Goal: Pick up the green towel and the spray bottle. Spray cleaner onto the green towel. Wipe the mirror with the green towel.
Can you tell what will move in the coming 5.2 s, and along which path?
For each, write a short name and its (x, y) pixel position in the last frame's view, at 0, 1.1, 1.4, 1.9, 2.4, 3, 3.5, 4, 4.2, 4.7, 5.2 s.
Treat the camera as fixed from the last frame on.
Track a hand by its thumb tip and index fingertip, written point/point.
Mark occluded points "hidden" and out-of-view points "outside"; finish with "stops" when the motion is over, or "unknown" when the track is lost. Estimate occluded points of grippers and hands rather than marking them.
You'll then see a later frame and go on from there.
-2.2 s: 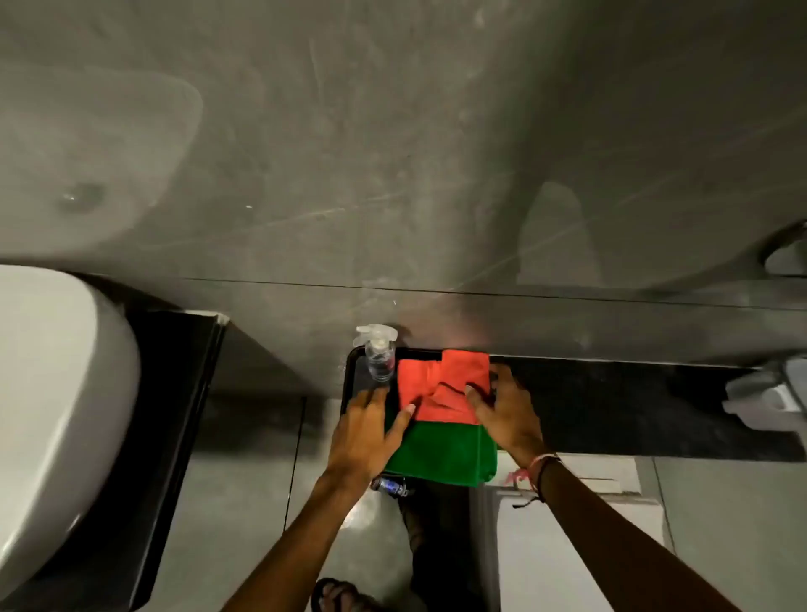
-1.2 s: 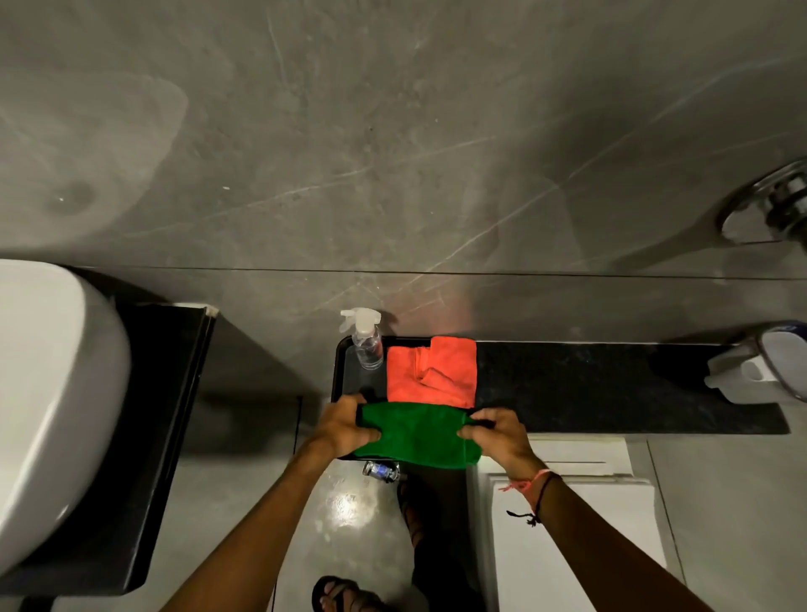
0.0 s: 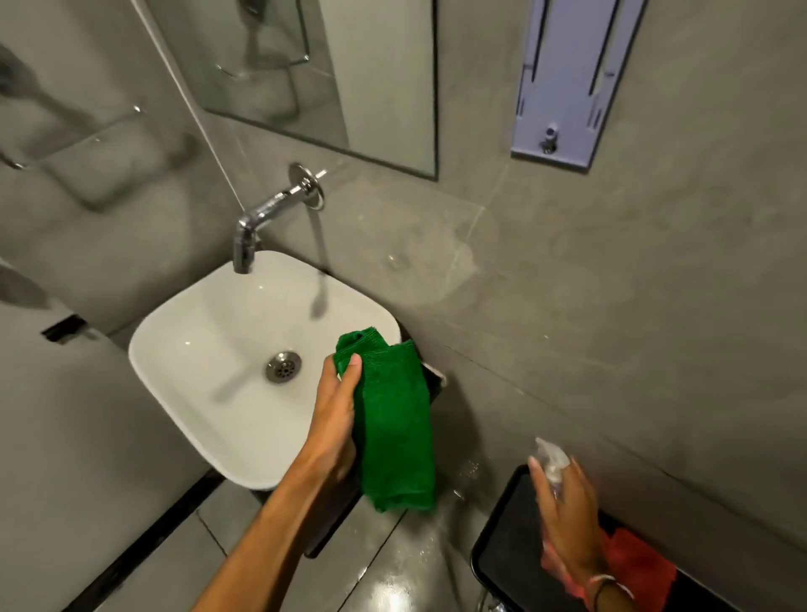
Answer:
green towel: (392, 420) (293, 152) (367, 272) (381, 353) (324, 247) hidden hidden outside outside (228, 89) hidden
clear spray bottle: (552, 477) (472, 385) (546, 490) (553, 494) outside hidden hidden hidden hidden hidden hidden
left hand: (360, 355)/(366, 347) outside (323, 161)/(354, 150) (353, 272)/(377, 260) (293, 111)/(338, 93) unknown
right hand: (532, 462)/(533, 442) (387, 266)/(412, 185) (518, 417)/(504, 406) (547, 490)/(552, 470) (418, 206)/(395, 193) unknown

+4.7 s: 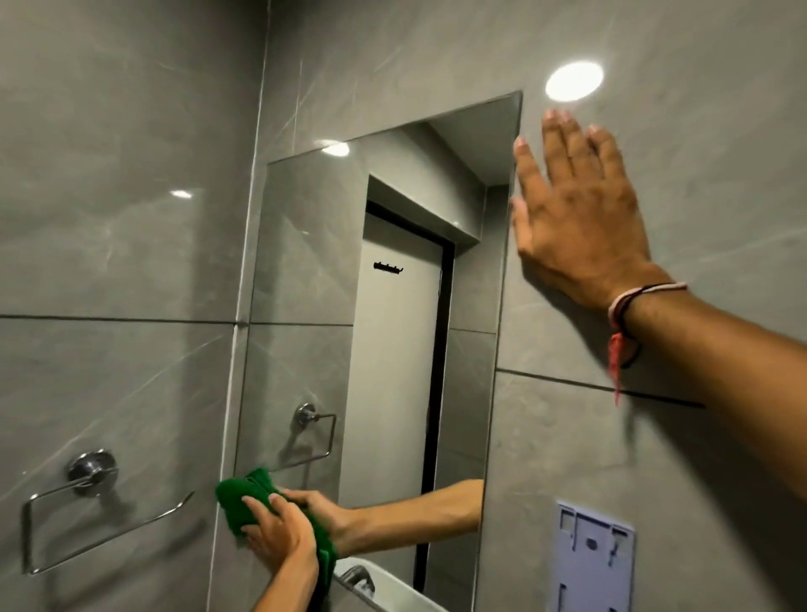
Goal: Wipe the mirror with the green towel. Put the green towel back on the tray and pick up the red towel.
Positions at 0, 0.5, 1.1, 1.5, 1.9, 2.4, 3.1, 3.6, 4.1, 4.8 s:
green towel: (271, 511) (438, 206) (326, 570) (475, 453) (335, 240) (267, 239) (441, 361) (636, 480) outside hidden
left hand: (274, 500)/(251, 502) (455, 226)/(438, 177) (335, 576)/(309, 554) (501, 498)/(487, 436) (336, 241)/(322, 207) (254, 210)/(242, 199) (453, 390)/(429, 329) (625, 543)/(592, 474) outside outside
right hand: (514, 195)/(529, 124) (526, 199)/(530, 140) (543, 225)/(556, 173) (542, 215)/(553, 155) (532, 222)/(540, 156) (349, 218)/(326, 226) (500, 302)/(497, 278) (693, 420)/(689, 414) unknown

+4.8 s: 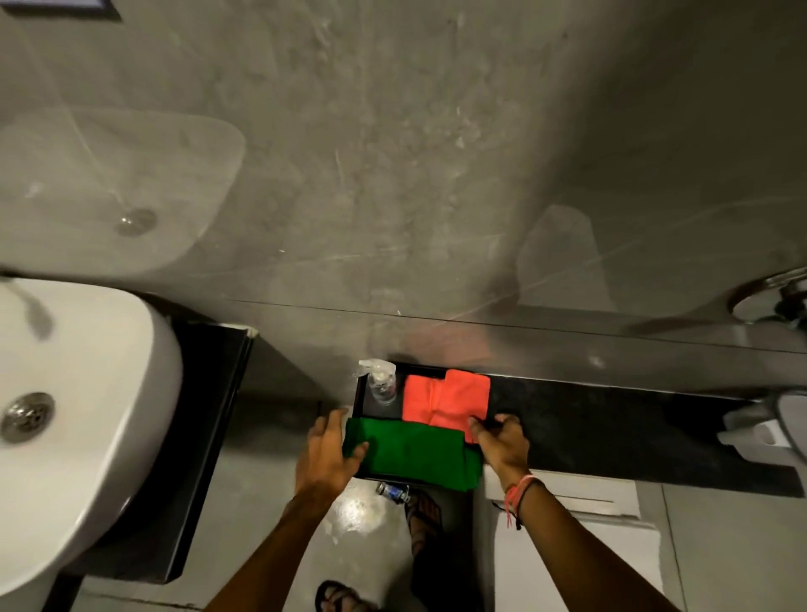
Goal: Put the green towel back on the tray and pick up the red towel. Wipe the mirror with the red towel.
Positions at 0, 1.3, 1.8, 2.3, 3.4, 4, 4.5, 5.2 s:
red towel: (446, 403) (224, 284) hidden hidden hidden outside hidden outside
right hand: (467, 424)/(487, 428) (27, 258)/outside unknown

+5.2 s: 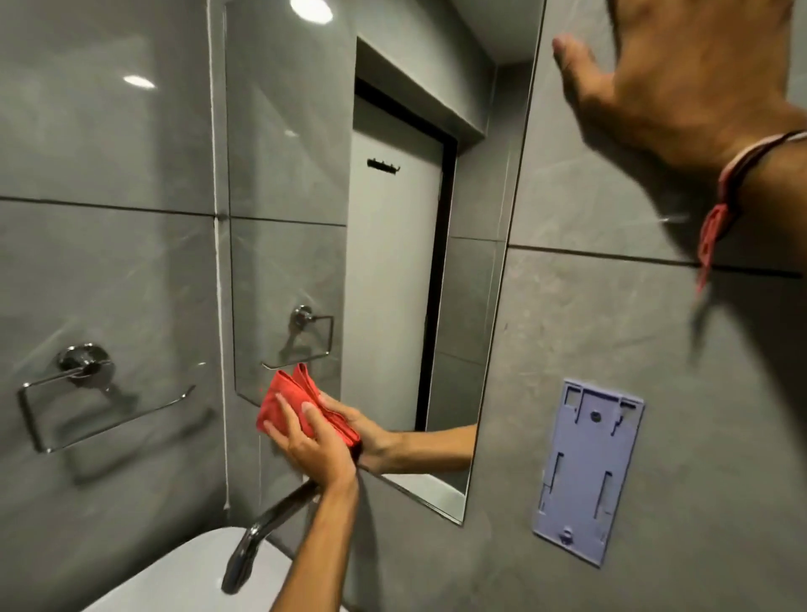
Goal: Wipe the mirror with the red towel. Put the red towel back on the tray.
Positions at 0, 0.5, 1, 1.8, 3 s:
red towel: (304, 410) (476, 190) (531, 205) (723, 259) outside
left hand: (309, 405)/(282, 396) (502, 213)/(474, 158) unknown
right hand: (564, 38)/(636, 1) (566, 26)/outside unknown

